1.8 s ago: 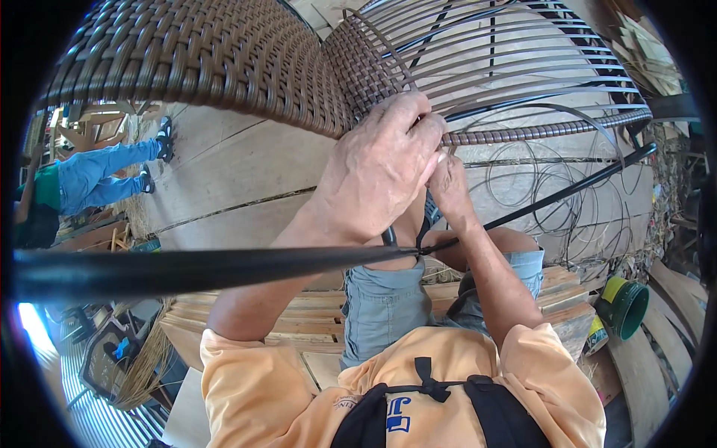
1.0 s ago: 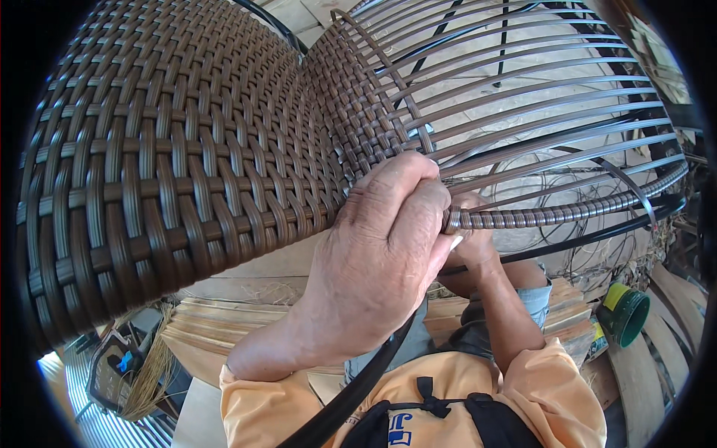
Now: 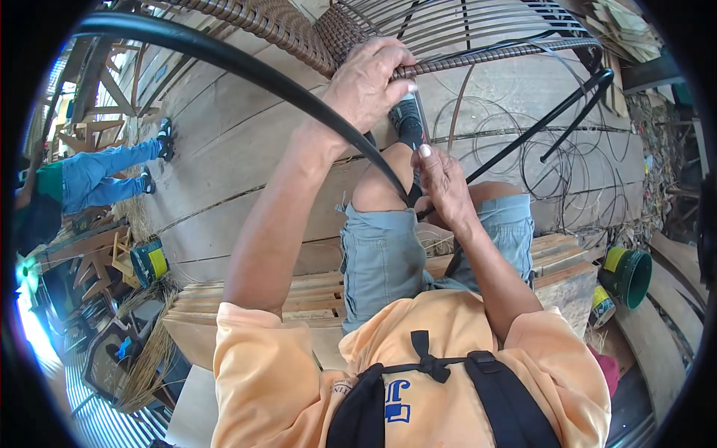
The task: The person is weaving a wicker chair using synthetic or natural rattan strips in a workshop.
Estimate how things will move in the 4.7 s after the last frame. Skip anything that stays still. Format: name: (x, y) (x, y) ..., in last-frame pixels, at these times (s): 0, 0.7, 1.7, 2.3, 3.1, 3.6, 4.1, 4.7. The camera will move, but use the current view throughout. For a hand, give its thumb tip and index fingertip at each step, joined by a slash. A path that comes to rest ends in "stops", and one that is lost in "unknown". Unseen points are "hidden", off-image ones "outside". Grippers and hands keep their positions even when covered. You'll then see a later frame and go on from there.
partly woven brown wicker chair: (308, 43) (321, 43) (392, 160) (380, 151) (379, 167) (361, 150) (370, 135) (408, 185)
long brown rattan strip: (425, 132) (438, 121) (472, 236) (468, 244) (470, 176) (464, 159) (498, 179) (441, 229)
left hand: (405, 83)/(408, 62) (417, 89)/(417, 75) (456, 188)/(468, 163) (454, 239)/(474, 227) (455, 137)/(464, 162) (455, 123)/(459, 130) (394, 260)/(402, 222) unknown
right hand: (427, 145)/(419, 173) (432, 136)/(425, 151) (471, 267)/(468, 269) (459, 280)/(465, 277) (551, 315)/(548, 297) (464, 192)/(452, 196) (462, 190)/(453, 196) (457, 188)/(449, 202)

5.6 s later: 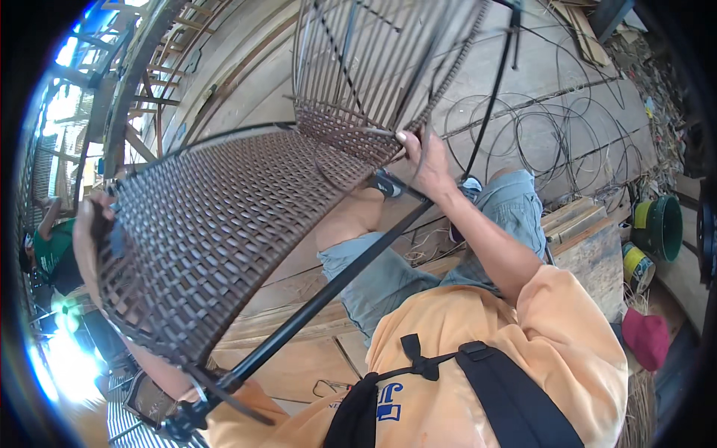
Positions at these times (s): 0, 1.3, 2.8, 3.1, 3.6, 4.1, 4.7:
partly woven brown wicker chair: (308, 166) (412, 185) (438, 172) (423, 184) (412, 184) (431, 178) (423, 177)
long brown rattan strip: (417, 168) (475, 94) (488, 28) (455, 59) (480, 58) (501, 70) (482, 47)
left hand: (83, 197)/(105, 199) (380, 243)/(373, 221) (441, 64)/(444, 88) (427, 79)/(423, 104) (450, 63)/(436, 72) (460, 63)/(447, 58) (442, 59)/(438, 57)
right hand: (401, 135)/(407, 132) (462, 107)/(473, 116) unknown

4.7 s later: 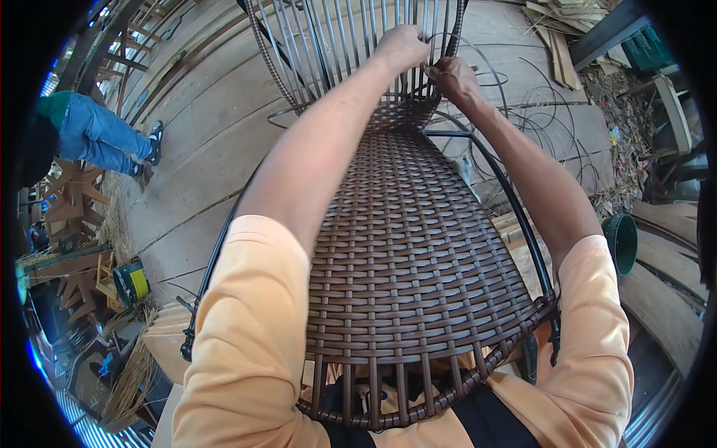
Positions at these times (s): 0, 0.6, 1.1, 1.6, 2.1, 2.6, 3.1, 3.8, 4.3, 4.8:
partly woven brown wicker chair: (381, 157) (389, 159) (376, 156) (377, 159) (384, 153) (372, 158) (373, 154) (370, 154) (366, 161) (366, 163)
long brown rattan strip: (465, 43) (472, 43) (428, 34) (429, 38) (436, 38) (412, 30) (417, 33) (406, 33) (365, 71) (346, 12)
left hand: (423, 46)/(420, 45) (433, 55)/(425, 50) (407, 41)/(400, 44) (405, 46)/(405, 32) (403, 38)/(397, 33) (395, 39)/(398, 36) (386, 39)/(376, 11) (378, 32)/(374, 25) (363, 83)/(353, 90) (324, 74)/(317, 98)
right hand: (426, 68)/(434, 75) (432, 64)/(437, 65) (422, 66)/(423, 68) (414, 76)/(405, 65) (409, 83)/(406, 76) (404, 78)/(395, 67) (399, 79)/(389, 72) (384, 79)/(376, 67) (358, 18)/(354, 42) (385, 39)/(399, 41)

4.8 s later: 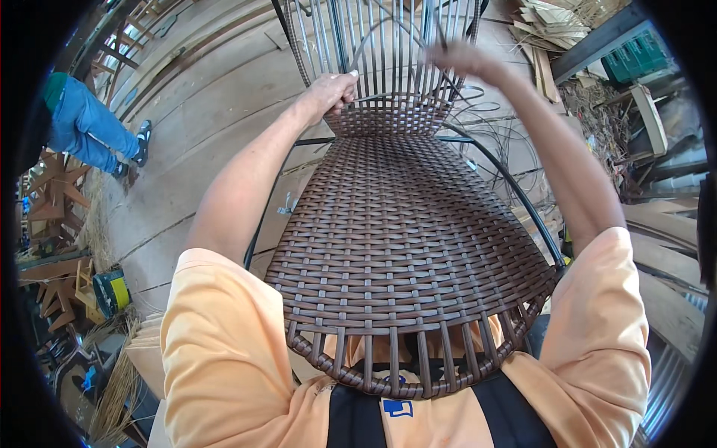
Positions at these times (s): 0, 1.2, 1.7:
long brown rattan strip: (387, 20) (356, 206) (372, 207)
left hand: (353, 74)/(345, 95) (366, 33)/(356, 41) (378, 35)/(382, 31)
right hand: (425, 50)/(429, 53) (403, 73)/(394, 57) (396, 88)/(385, 67)

